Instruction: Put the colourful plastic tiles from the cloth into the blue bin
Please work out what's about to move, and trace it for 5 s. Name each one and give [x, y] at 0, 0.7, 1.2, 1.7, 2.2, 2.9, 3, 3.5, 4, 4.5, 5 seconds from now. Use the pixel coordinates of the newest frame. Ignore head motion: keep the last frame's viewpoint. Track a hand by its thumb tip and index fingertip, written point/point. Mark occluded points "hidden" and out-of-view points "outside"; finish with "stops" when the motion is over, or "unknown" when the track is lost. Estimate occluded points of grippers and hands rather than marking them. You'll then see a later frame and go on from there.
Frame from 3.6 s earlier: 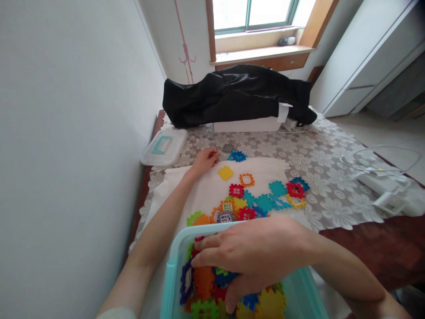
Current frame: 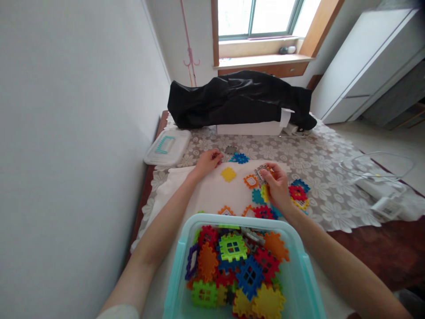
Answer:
handful of grey, orange, red and yellow tiles: [265, 182] [265, 291] [241, 280] stops
bunch of orange window tiles: [252, 182] [252, 182] [252, 182] [250, 184] [249, 187] [269, 179] [269, 181] [251, 209] [250, 211] stops
right hand: [260, 170]/[263, 168] outside/[249, 285] [270, 248]/[254, 232] [241, 201]/[233, 190] [244, 191]/[242, 182] [258, 176]/[262, 179] [257, 178]/[260, 183] [243, 211]/[250, 209] [241, 214]/[238, 208] [242, 216]/[238, 211] [237, 216]/[230, 208]

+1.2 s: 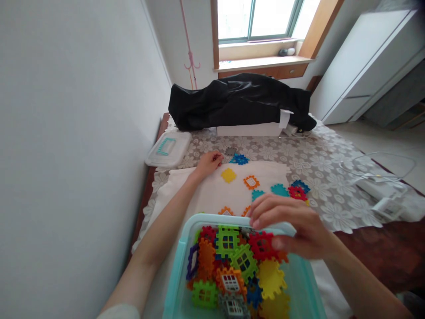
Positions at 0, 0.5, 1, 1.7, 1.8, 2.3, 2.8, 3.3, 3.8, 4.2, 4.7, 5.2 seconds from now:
bunch of orange window tiles: [251, 183] [250, 185] [249, 188] [268, 180] [268, 182] [251, 210] [250, 212] [248, 212] [247, 212] [242, 213] [238, 210] [235, 208]
right hand: [267, 248]/[252, 231] [241, 202]/[233, 191] [244, 192]/[242, 183] [258, 177]/[261, 180] [256, 179]/[260, 184] [243, 212]/[250, 210] [240, 215]/[238, 209] [242, 217]/[238, 212] [237, 217]/[230, 209] [236, 220]/[224, 208] [237, 222]/[226, 217] [236, 215]/[232, 209]

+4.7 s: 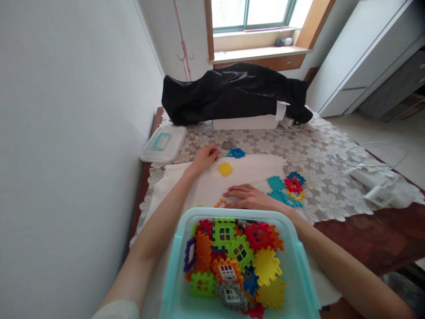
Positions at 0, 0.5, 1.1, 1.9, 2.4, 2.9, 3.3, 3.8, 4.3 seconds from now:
bunch of orange window tiles: [235, 204] [231, 202] [233, 201] [235, 194] [235, 191] [235, 191] [234, 192] [233, 193] [237, 199]
right hand: [234, 215]/[223, 210] [233, 208]/[228, 203] [233, 207]/[227, 199] [241, 195]/[235, 199] [236, 200]/[230, 192] [233, 201]/[230, 192] [233, 200]/[228, 188] [235, 201]/[226, 190] [235, 206]/[224, 191]

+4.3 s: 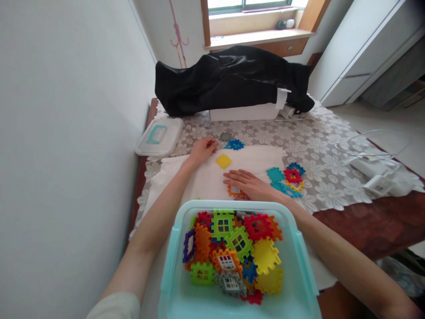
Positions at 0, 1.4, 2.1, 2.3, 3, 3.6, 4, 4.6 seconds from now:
bunch of orange window tiles: [235, 191] [237, 186] [237, 188] [239, 190] [246, 194] [247, 195] stops
right hand: [234, 198]/[223, 183] [237, 190]/[227, 183] [237, 192]/[228, 185] [238, 194]/[229, 187] [236, 197]/[238, 194] [237, 197]/[241, 196] [238, 197]/[249, 200] [244, 199]/[250, 201]

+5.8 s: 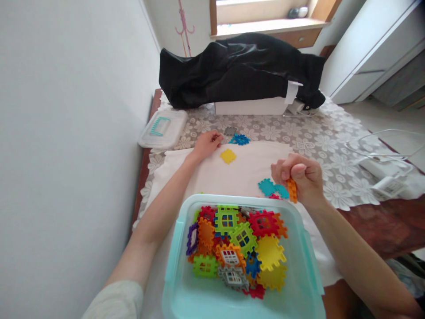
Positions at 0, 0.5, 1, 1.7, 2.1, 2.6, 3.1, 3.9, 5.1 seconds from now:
bunch of orange window tiles: [291, 189] [283, 211] [272, 231] stops
bunch of red and teal tiles: [270, 190] [270, 190] [270, 190] [267, 188] [264, 191] [260, 192] [253, 193] hidden [240, 172]
teal square tile: [281, 171] [281, 171] [281, 171] [280, 169] [277, 173] [273, 175] [265, 174] [256, 166] [255, 163]
right hand: [296, 169]/[284, 181] [263, 203]/[267, 201] [262, 171]/[258, 171] [264, 196]/[251, 178] [264, 197]/[250, 184] [258, 200]/[247, 190] [249, 200]/[237, 191] [243, 188]/[232, 186] [236, 195]/[229, 196]

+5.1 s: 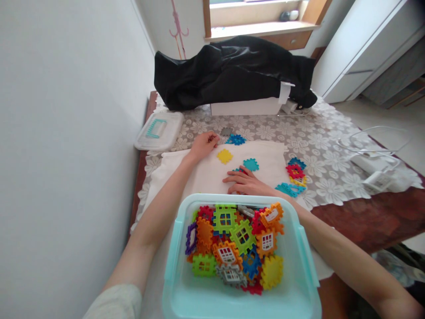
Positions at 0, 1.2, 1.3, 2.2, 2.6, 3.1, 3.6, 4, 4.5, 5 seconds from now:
bunch of red and teal tiles: [237, 172] [244, 181] [243, 184] [243, 186] [244, 188] [240, 177] [240, 172] [239, 174] [238, 177] [240, 179]
purple window tile: hidden [221, 181] [221, 181] [230, 187] [233, 186] [240, 184] [240, 180] [241, 179] [241, 181] [243, 182]
right hand: [234, 195]/[227, 196] [237, 185]/[240, 186] [234, 192]/[230, 185] [235, 192]/[226, 182] [234, 192]/[229, 182] [235, 190]/[233, 179] [238, 182]/[232, 174] [237, 182]/[231, 174] [236, 183]/[230, 175] [237, 182]/[231, 178]

